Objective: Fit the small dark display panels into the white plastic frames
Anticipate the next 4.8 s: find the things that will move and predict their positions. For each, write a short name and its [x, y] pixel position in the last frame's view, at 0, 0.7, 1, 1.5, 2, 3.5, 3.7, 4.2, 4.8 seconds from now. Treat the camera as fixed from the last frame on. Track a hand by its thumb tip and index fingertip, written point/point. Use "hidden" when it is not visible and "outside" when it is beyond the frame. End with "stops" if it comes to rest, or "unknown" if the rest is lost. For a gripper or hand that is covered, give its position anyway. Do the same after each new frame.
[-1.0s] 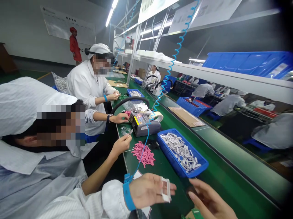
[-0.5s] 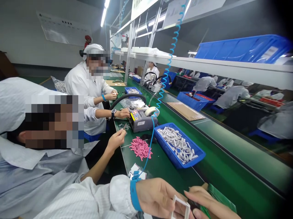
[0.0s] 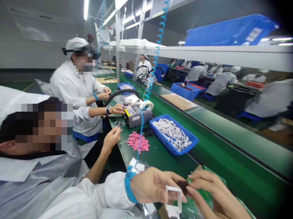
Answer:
white plastic frame: [174, 201] [176, 218] [167, 193] [136, 155] [143, 164] [171, 210] [168, 209] [161, 196] [156, 190]
small dark display panel: [183, 186] [183, 196] [175, 182] [145, 150] [152, 157] [176, 187] [174, 185] [166, 178] [164, 174]
left hand: [169, 197]/[181, 192] outside/[187, 218] [163, 191]/[174, 195] [132, 152]/[140, 149] [142, 159]/[150, 163] outside/[186, 210] outside/[183, 210] [155, 213]/[170, 199] [153, 191]/[162, 190]
right hand: [189, 188]/[189, 190] [190, 189]/[191, 199] [182, 184]/[183, 194] [163, 175]/[164, 182] [158, 164]/[158, 160] [181, 180]/[182, 187] [179, 179]/[180, 186] [170, 173]/[171, 180] [166, 174]/[166, 179]

